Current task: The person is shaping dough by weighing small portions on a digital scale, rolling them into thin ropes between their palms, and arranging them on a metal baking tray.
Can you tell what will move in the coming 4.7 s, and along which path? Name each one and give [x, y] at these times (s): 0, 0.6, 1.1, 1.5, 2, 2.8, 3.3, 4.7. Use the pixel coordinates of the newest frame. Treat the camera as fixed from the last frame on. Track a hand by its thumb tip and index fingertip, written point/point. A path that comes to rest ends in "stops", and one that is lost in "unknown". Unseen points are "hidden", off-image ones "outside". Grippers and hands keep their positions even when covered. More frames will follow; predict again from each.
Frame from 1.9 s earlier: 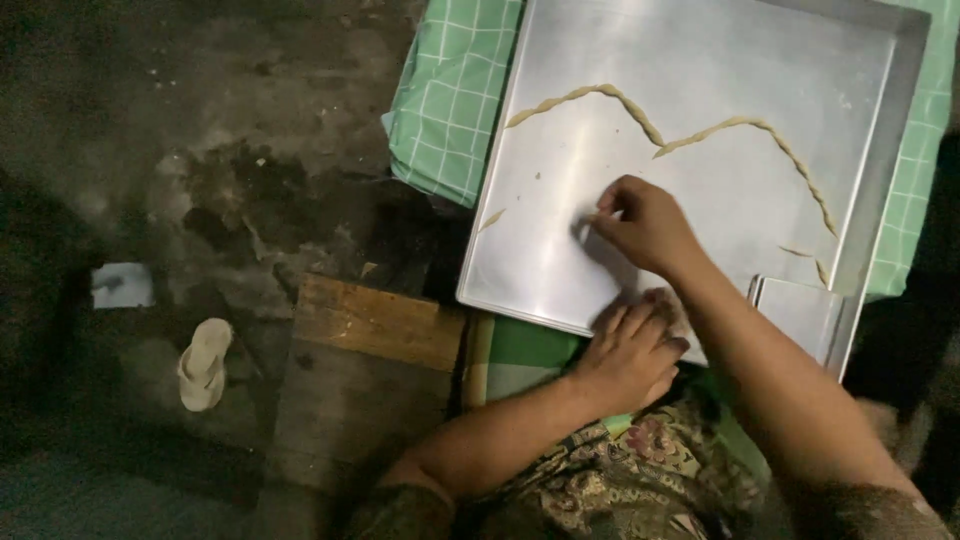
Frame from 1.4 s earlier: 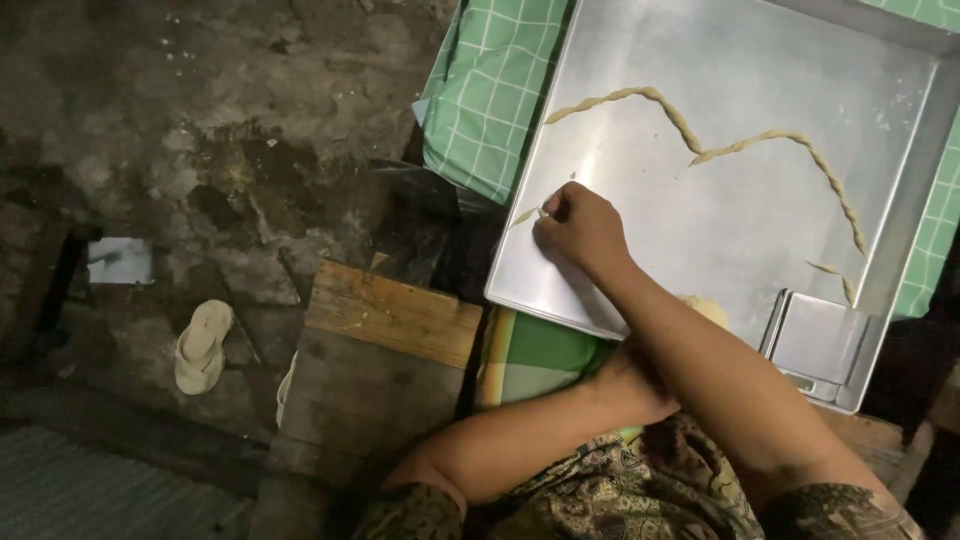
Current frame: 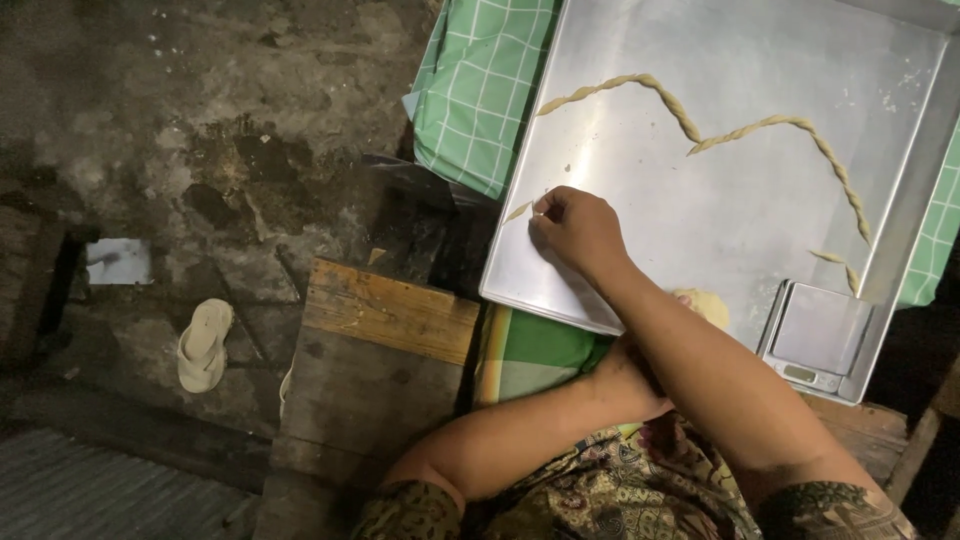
small tapered dough piece: [828, 256] [828, 256] [828, 256] [824, 258] [827, 259] [548, 207] stops
left hand: [691, 364]/[670, 357] [686, 369]/[666, 357] [703, 381]/[713, 354] [705, 374]/[714, 353] [705, 369]/[716, 352] [697, 372]/[676, 371] [695, 378]/[672, 374] [692, 381]/[668, 379]
right hand: [537, 223]/[541, 214] [544, 221]/[544, 217] [831, 240]/[831, 230] [828, 262]/[830, 260] [831, 266]/[835, 261] [558, 218]/[562, 214] [556, 220]/[561, 215] [564, 221]/[565, 215]

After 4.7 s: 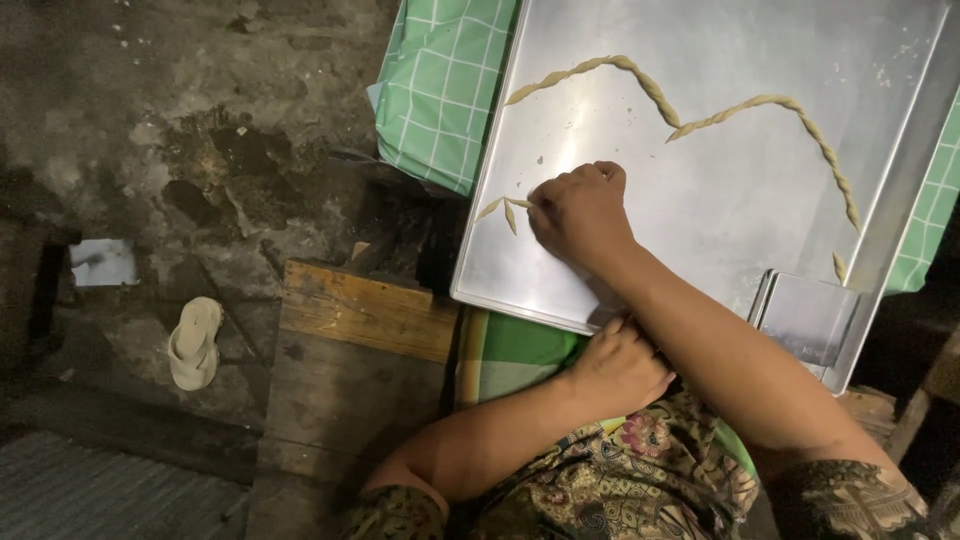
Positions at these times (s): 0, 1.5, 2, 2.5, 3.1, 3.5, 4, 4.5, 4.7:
small tapered dough piece: [838, 266] hidden hidden [564, 213] [551, 213] stops
left hand: [672, 375]/[648, 372] [683, 374]/[690, 348] [679, 371]/[688, 347] [681, 371]/[679, 352] [673, 375]/[664, 361] [679, 372]/[679, 348] [529, 222]/[534, 199] [532, 216]/[533, 214] [532, 216]/[532, 216]
right hand: [537, 214]/[538, 207] [833, 255]/[860, 269] [842, 262]/[855, 271] [584, 227]/[580, 217] [561, 220]/[562, 213] [592, 213]/[590, 203] [575, 229]/[572, 220] stops

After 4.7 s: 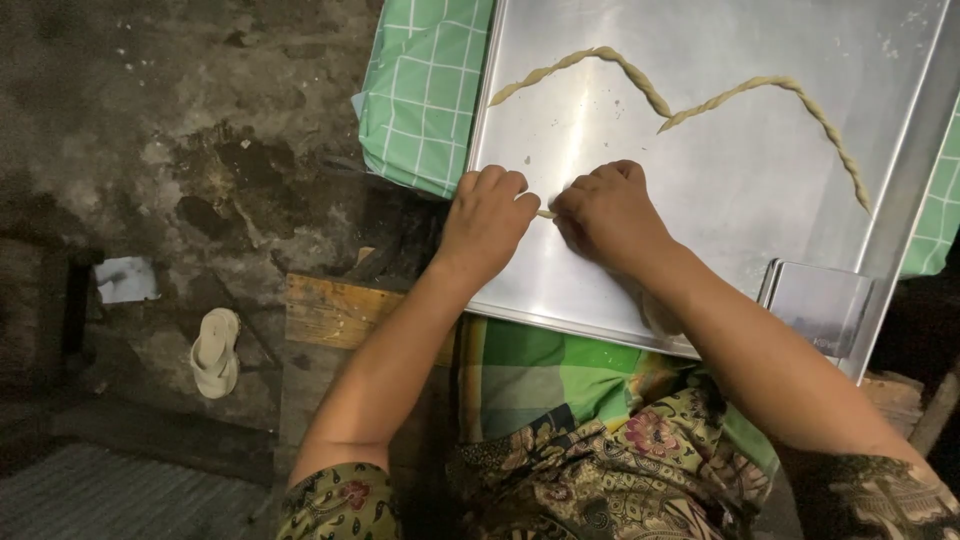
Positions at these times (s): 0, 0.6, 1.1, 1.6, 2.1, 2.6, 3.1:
ball of dough: [662, 309] [662, 309] [662, 309] [662, 309] [662, 309] [662, 309] [685, 312]
left hand: [522, 215]/[522, 215] [483, 198]/[484, 185] [478, 217]/[475, 199] [497, 239]/[499, 222] [506, 255]/[508, 237] [541, 292]/[548, 260] [686, 333]/[712, 282]
right hand: [567, 223]/[565, 217] [603, 216]/[598, 203] [575, 222]/[573, 212] [553, 225]/[558, 219] [556, 220]/[562, 208] [709, 296]/[711, 277] [705, 328]/[704, 298]

